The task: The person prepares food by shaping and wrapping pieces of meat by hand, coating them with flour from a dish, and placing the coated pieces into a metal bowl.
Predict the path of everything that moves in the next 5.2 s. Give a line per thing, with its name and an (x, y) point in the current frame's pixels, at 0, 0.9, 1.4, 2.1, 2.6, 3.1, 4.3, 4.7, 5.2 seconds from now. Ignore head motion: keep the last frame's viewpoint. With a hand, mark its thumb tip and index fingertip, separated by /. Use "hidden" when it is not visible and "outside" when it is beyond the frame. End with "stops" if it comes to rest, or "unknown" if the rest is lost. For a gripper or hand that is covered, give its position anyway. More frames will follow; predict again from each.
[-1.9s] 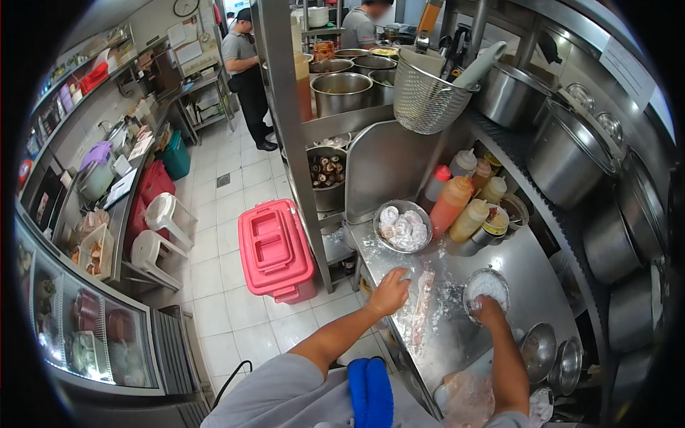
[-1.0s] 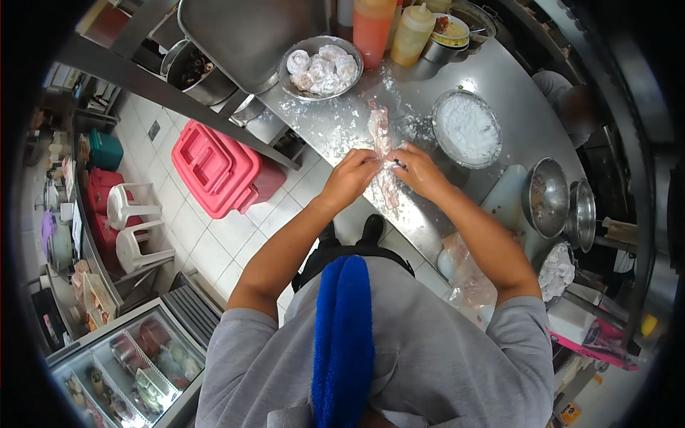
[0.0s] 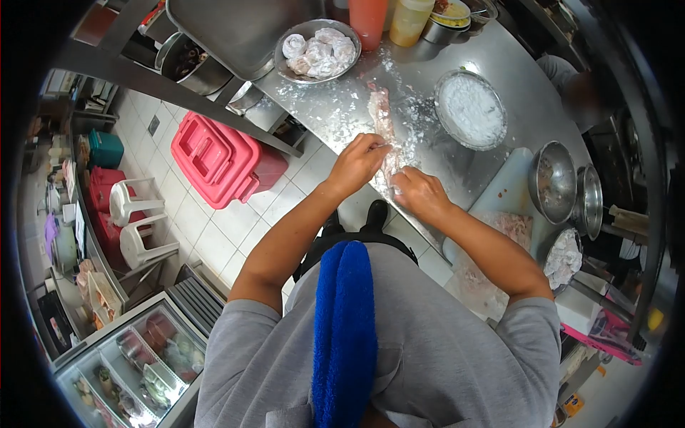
floured meat strip roll: (384, 136) (381, 120) (381, 115) (383, 125) (382, 132) (386, 128) (381, 125) (383, 118) (381, 114)
left hand: (382, 158)/(391, 148) (384, 157)/(392, 142) (381, 151)/(390, 140) (380, 143)/(378, 129) (380, 155)/(378, 142) (375, 154)/(386, 136) (378, 140)/(380, 110) (372, 137)/(384, 118) (376, 125)/(381, 105)
right hand: (400, 195)/(399, 184) (385, 114)/(386, 108) (400, 130)/(400, 115) (395, 155)/(390, 137) (394, 155)/(391, 141) (395, 138)/(391, 131) (392, 140)/(389, 122) (389, 128)/(388, 117) (392, 131)/(389, 105)

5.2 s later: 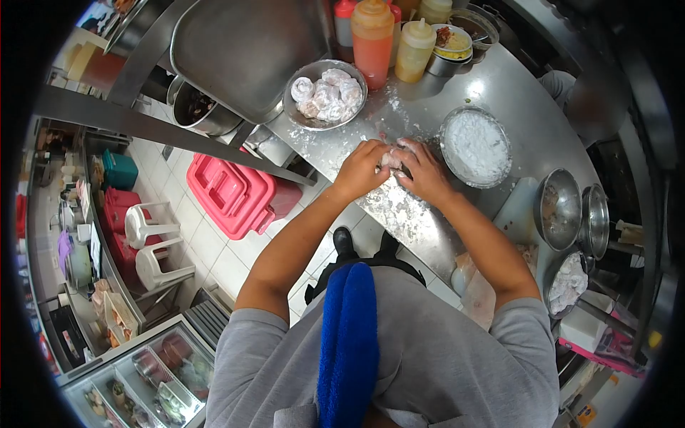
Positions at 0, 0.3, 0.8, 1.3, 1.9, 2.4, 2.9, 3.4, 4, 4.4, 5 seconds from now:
floured meat strip roll: (390, 159) (389, 152) (391, 144) (380, 141) (364, 158) (370, 153) (376, 162) (393, 172) (400, 167) (393, 159) (395, 161)
left hand: (385, 169)/(389, 150) (386, 160)/(388, 139) (382, 157)/(391, 135) (372, 139)/(368, 119) (334, 142)/(363, 138) (344, 136)/(373, 139) (344, 141)/(377, 145) (380, 150)/(394, 147) (366, 145)/(399, 144) (348, 139)/(393, 139) (357, 140)/(399, 139)
right hand: (401, 174)/(397, 150) (400, 167)/(393, 146) (395, 149)/(394, 131) (393, 153)/(384, 131) (377, 150)/(381, 134) (378, 184)/(376, 156) (416, 159)/(420, 142) (410, 171)/(410, 160) (403, 177)/(412, 159) (466, 146)/(470, 130) (469, 156)/(466, 153)

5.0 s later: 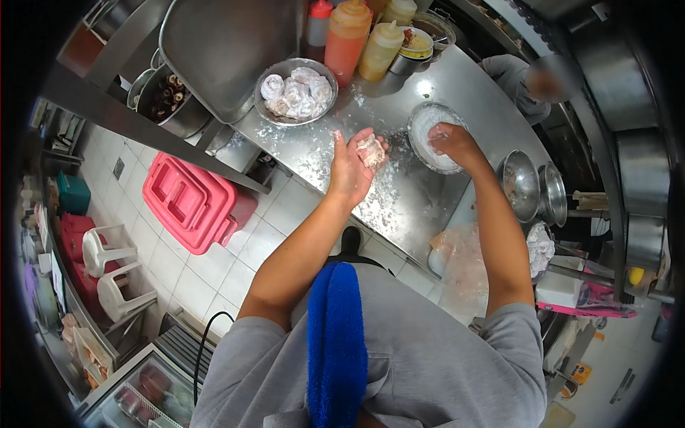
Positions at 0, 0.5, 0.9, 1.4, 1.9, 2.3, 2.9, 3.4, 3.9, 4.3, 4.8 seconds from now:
floured meat strip roll: (370, 151) (375, 154) (369, 154) (369, 151) (380, 148) (368, 154) (376, 178) (394, 178) (420, 156) (444, 135) (428, 144)
left hand: (334, 133)/(372, 131) (341, 134)/(377, 133) (334, 136)/(371, 133) (332, 133)/(372, 134) (350, 130)/(371, 127) (349, 134)/(367, 132) (377, 155)/(389, 152) (384, 164)/(401, 160) (431, 144)/(435, 140) (446, 144)/(447, 134) (422, 138)/(423, 122)
right hand: (435, 143)/(431, 141) (392, 151)/(384, 140) (379, 169)/(382, 152) (365, 185)/(369, 159) (373, 159)/(379, 135) (375, 155)/(369, 141) (377, 190)/(371, 147) (401, 191)/(394, 150) (450, 138)/(447, 133) (458, 138)/(455, 130) (444, 139)/(439, 123)

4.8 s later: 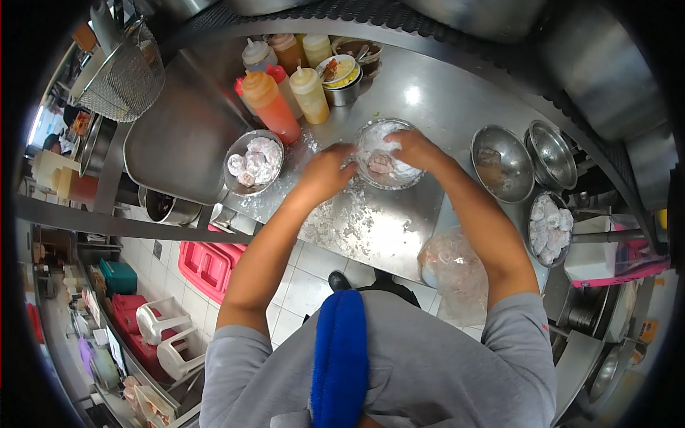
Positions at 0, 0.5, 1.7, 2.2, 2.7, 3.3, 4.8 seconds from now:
left hand: (354, 166)/(353, 150) (305, 205)/(302, 194) (310, 206)/(305, 196) (311, 206)/(305, 198) (311, 206)/(306, 197) (311, 206)/(306, 197) (308, 207)/(300, 196)
right hand: (394, 152)/(385, 139) (384, 161)/(379, 150) (384, 161)/(383, 143) (388, 159)/(385, 138) (380, 160)/(382, 140) (391, 172)/(384, 156) (390, 167)/(384, 151)

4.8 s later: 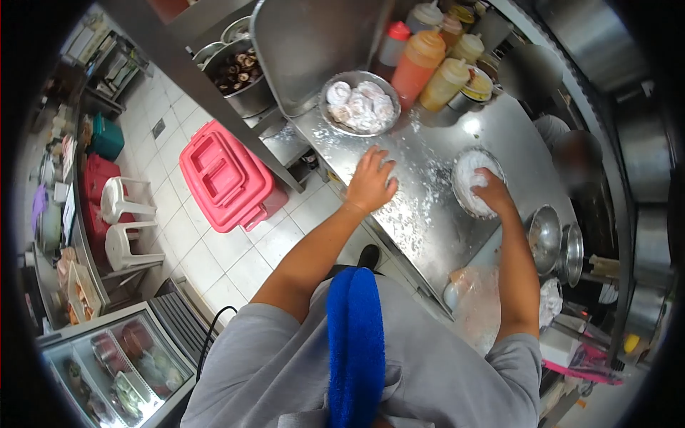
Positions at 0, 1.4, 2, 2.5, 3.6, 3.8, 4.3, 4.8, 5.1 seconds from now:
floured meat strip roll: (477, 180) hidden hidden hidden hidden hidden (368, 94) stops
raw pink meat strip: hidden hidden hidden (474, 324) (559, 365) (564, 345) (491, 244) (419, 198) (399, 184)
clear plastic bag of meat: (475, 300) (475, 300) (485, 297) (485, 298) (493, 326) (501, 292) stops
left hand: (393, 179)/(393, 165) (469, 331)/(491, 313) (506, 321)/(507, 317) (493, 332)/(495, 329) (545, 355)/(550, 347) (550, 336)/(553, 329) (489, 246)/(489, 241) (412, 207)/(412, 204) (401, 206)/(396, 209)
right hand: (474, 190)/(474, 173) (519, 368)/(522, 358) (490, 324)/(489, 317) (470, 331)/(475, 324) (577, 367)/(574, 363) (581, 350)/(583, 342) (511, 229)/(505, 218) (420, 168)/(414, 163) (392, 145)/(387, 139)

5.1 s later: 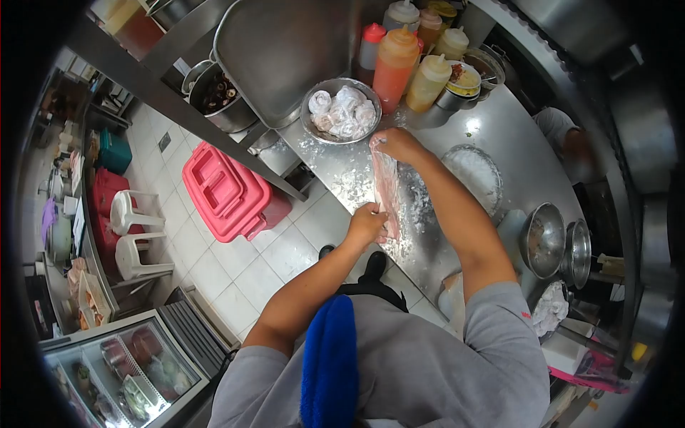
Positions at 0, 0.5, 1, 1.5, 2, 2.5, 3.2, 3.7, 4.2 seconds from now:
left hand: (388, 212)/(384, 215) (374, 167)/(374, 166) (387, 150)/(396, 144) (375, 155)/(382, 146) (382, 158)/(390, 154) (381, 158)/(388, 150) (373, 159)/(378, 151) (365, 158)/(371, 150) (368, 167)/(373, 158)
right hand: (376, 150)/(372, 145) (401, 127)/(395, 118) (404, 166)/(411, 149) (390, 170)/(390, 159) (396, 181)/(402, 171) (390, 174)/(397, 170) (392, 191)/(399, 180) (385, 221)/(383, 210) (389, 245)/(386, 234)

